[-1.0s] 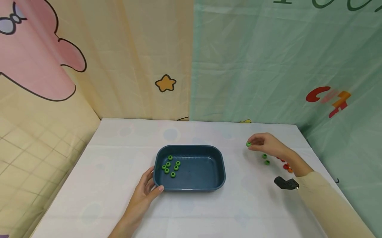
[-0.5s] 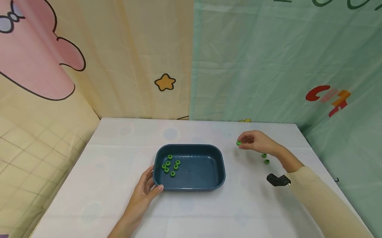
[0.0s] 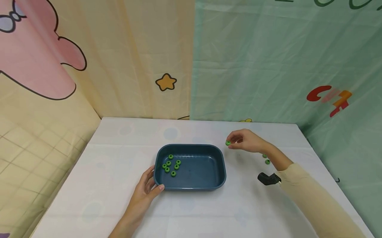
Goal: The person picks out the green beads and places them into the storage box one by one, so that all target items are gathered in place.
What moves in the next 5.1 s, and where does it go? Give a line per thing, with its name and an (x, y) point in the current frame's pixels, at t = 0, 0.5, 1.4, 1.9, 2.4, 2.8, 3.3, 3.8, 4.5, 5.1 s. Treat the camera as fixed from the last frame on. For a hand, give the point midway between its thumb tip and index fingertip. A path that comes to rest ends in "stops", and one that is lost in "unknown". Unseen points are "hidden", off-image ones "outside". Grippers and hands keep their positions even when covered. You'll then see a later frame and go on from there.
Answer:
green bead: (228, 143) (217, 144) (191, 148) (187, 159) stops
right hand: (227, 146) (216, 147) (190, 151) (188, 150) (200, 148) (211, 146) (223, 144) (240, 142) (259, 150) (267, 158)

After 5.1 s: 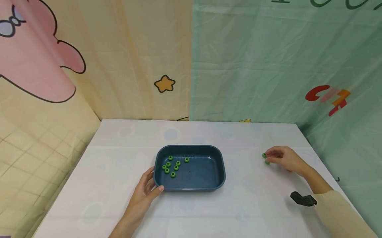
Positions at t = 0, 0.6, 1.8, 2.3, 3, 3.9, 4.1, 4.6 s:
green bead: (267, 162) (267, 161) (263, 155) (256, 152) (245, 148) (223, 147) (218, 148) (206, 148)
right hand: (266, 158) (266, 162) (262, 157) (254, 154) (244, 151) (222, 149) (216, 150) (204, 151)

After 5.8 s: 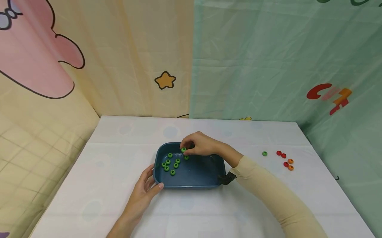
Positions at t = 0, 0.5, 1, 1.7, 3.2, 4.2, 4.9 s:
green bead: (183, 150) (168, 184) stops
green bead: (264, 153) (264, 153) (264, 153) (264, 153) (264, 153) (265, 152) (252, 147)
right hand: (180, 153) (184, 152) (199, 149) (223, 146) (261, 150) (262, 154) (248, 150)

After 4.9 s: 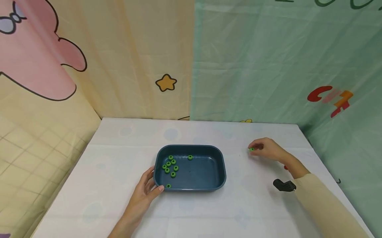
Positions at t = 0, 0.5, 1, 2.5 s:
green bead: (252, 149) (240, 148) (231, 145) (186, 153)
right hand: (249, 152) (237, 151) (228, 148) (184, 149)

